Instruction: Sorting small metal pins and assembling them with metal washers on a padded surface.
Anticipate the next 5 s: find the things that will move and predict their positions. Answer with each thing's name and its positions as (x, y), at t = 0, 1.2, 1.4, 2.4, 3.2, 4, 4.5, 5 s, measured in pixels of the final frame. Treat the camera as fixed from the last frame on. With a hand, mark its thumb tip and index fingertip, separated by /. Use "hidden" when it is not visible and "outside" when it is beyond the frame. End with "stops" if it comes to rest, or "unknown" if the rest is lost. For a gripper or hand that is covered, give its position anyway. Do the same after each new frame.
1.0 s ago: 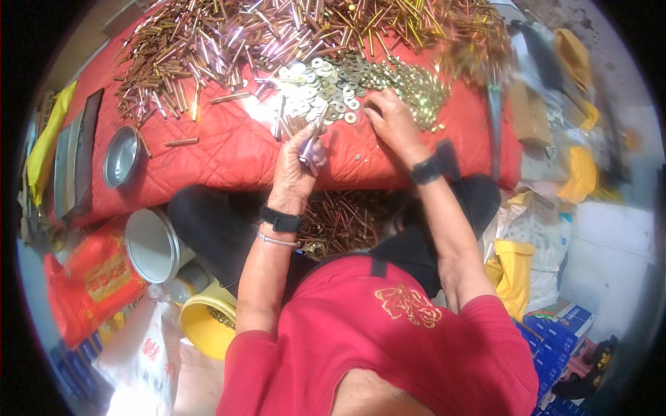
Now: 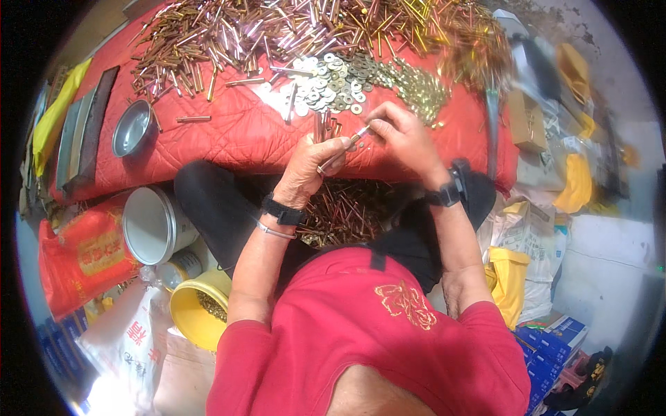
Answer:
bunch of copper-colored metal tubes: (325, 127) (330, 130) (329, 130) (324, 134) (287, 91) (288, 123) stops
left hand: (345, 139)/(350, 149) (349, 143)/(346, 154) (348, 142)/(349, 151) (341, 146)/(344, 156) (297, 99)/(292, 103) (310, 120)/(310, 120) (308, 121)/(312, 113) (312, 119)/(314, 112)
right hand: (372, 123)/(370, 127) (366, 123)/(362, 103) (367, 124)/(362, 101) (360, 130)/(348, 113) (379, 46)/(389, 48) (378, 120)/(375, 108) (366, 115)/(365, 111) (364, 128)/(357, 119)

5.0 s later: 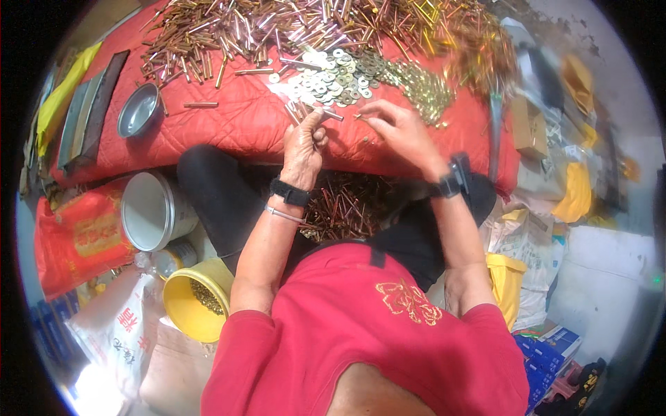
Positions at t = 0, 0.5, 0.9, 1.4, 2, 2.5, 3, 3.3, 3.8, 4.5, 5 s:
bunch of copper-colored metal tubes: (297, 112) (321, 118) (308, 109) (315, 111) (336, 118) (333, 123) stops
pink metal tube: (326, 112) (348, 121) (327, 123) (334, 129) (351, 144) (349, 144) (350, 148) (349, 146) (348, 146) stops
small brass pin: (358, 115) (343, 105) (333, 99) (351, 105) hidden hidden hidden hidden hidden hidden hidden
left hand: (318, 111)/(320, 105) (344, 120)/(340, 121) (325, 106)/(330, 109) (338, 115)/(342, 118) (356, 132)/(359, 141) (350, 137)/(359, 145) (353, 136)/(356, 146) stops
right hand: (369, 122)/(362, 113) (360, 109)/(362, 102) (407, 89)/(407, 87) (381, 99)/(376, 94) (381, 119)/(377, 123) (380, 123)/(378, 130) (375, 118)/(369, 103) (377, 118)/(375, 96) (375, 120)/(370, 99) (374, 116)/(370, 99) (369, 122)/(363, 111)

